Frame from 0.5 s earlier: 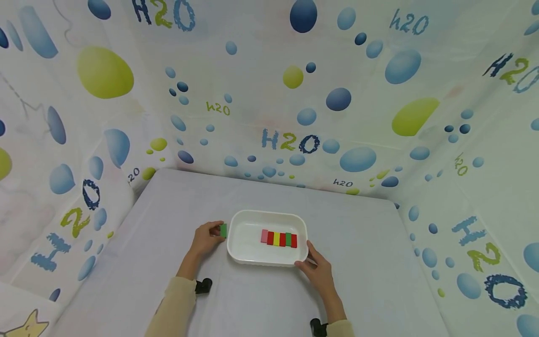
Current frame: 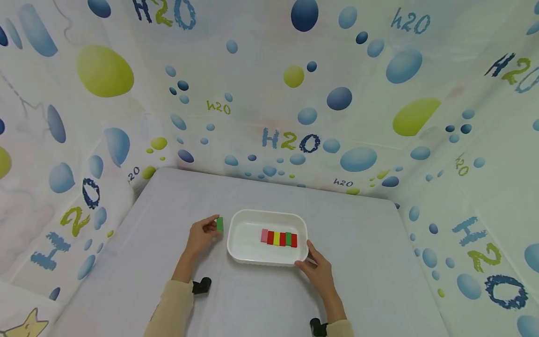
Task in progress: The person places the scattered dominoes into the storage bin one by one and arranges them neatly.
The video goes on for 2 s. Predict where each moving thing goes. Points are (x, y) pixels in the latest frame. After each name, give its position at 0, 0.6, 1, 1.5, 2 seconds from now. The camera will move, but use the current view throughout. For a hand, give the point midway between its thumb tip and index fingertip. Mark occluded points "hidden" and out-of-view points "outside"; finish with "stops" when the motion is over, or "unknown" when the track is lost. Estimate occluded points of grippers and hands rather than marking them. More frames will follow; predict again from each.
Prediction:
green domino: (220, 225) (235, 212) (250, 218) (258, 225) (258, 233)
left hand: (213, 224) (229, 212) (243, 218) (251, 225) (251, 231)

